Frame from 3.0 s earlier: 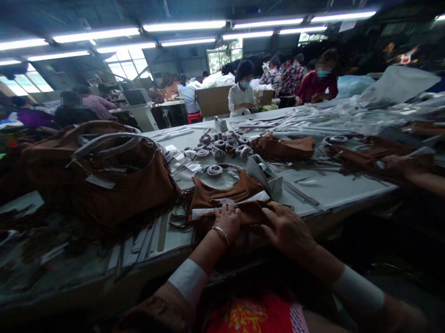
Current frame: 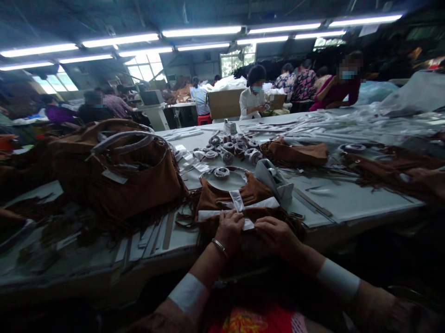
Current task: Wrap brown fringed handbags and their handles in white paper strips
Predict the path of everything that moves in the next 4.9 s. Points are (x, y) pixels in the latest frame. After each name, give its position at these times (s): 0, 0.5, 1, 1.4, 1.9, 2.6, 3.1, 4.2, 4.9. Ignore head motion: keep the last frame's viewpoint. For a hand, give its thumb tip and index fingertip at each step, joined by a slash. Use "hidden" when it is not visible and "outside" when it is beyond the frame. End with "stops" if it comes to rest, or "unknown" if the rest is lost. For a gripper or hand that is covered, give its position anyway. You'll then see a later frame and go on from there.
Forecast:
left hand: (242, 230)/(247, 222) (241, 231)/(247, 222) (241, 229)/(247, 223) (243, 240)/(248, 221) (247, 238)/(248, 221) (241, 230)/(241, 237) (244, 229)/(245, 230) (245, 234)/(251, 232) (246, 235)/(248, 233)
right hand: (259, 231)/(252, 231) (264, 250)/(264, 261) (250, 253)/(256, 264) (253, 238)/(257, 247) (258, 242)/(256, 215) (248, 225)/(251, 231) (247, 223)/(248, 226) (284, 179)/(286, 183) (283, 204)/(284, 208)

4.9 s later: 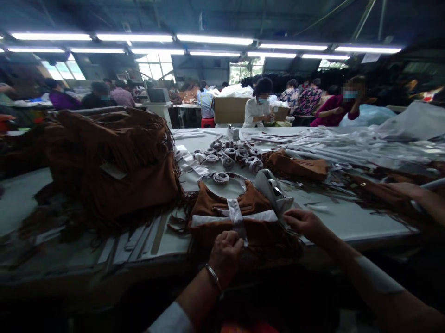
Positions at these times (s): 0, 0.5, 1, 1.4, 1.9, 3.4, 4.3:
left hand: (242, 247)/(245, 244) (241, 245)/(242, 243) (240, 246)/(242, 244) (242, 246)/(243, 242) (242, 246)/(245, 240) (242, 249)/(247, 243) (232, 208)/(232, 201)
right hand: (283, 218)/(283, 222) (240, 230)/(242, 232) (235, 219)/(233, 219) (251, 247)/(238, 227) (250, 247)/(238, 229) (242, 212)/(244, 211) (234, 209)/(233, 199)

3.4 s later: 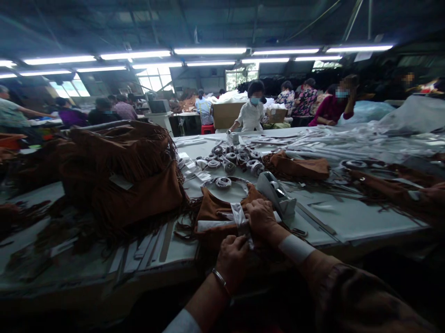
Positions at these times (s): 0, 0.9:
left hand: (248, 252)/(252, 246) (236, 212)/(236, 205)
right hand: (246, 216)/(248, 214) (237, 213)/(236, 203)

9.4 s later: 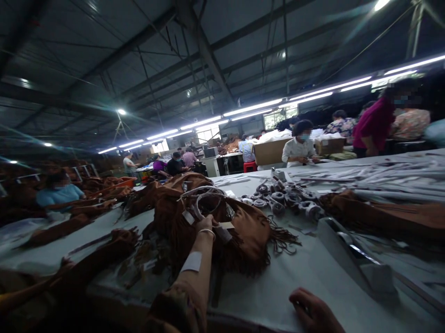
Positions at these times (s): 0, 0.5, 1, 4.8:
brown fringed handbag: (240, 237) (250, 243) (290, 328) (330, 287)
left hand: (216, 213)/(217, 214) (233, 185)/(228, 182) (240, 248)/(236, 249) (286, 241)/(279, 243)
right hand: (294, 305)/(293, 308) (329, 273)/(327, 257) (321, 282)/(318, 276) (268, 252)/(261, 254)

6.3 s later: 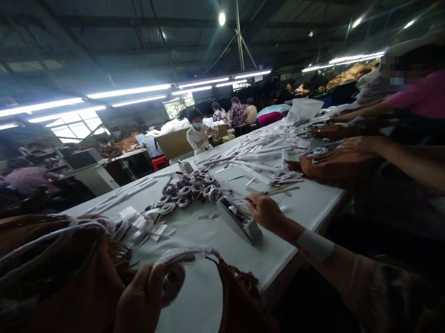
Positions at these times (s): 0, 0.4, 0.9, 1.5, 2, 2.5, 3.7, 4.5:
brown fringed handbag: (233, 313) (236, 307) outside outside outside outside outside outside
coiled paper-wrapped strap: (170, 280) (171, 280) (168, 283) (167, 286) (161, 288) (156, 291) (150, 293) (158, 292)
short tan tape strip: hidden (265, 217) (217, 243) (173, 299) (166, 303) (159, 308) (140, 282) (139, 280)
left hand: (162, 269)/(161, 279) (164, 267)/(162, 280) (159, 268)/(160, 283) (155, 272)/(156, 286) (154, 277)/(156, 271) (150, 281)/(155, 277) (138, 293)/(153, 292) (139, 295)/(151, 305)
right hand: (250, 205)/(246, 204) (274, 219)/(273, 222) (222, 253)/(233, 250) (161, 293)/(175, 305) (157, 283)/(169, 297) (155, 321)/(167, 317) (149, 305)/(159, 303) (159, 305)/(165, 294)

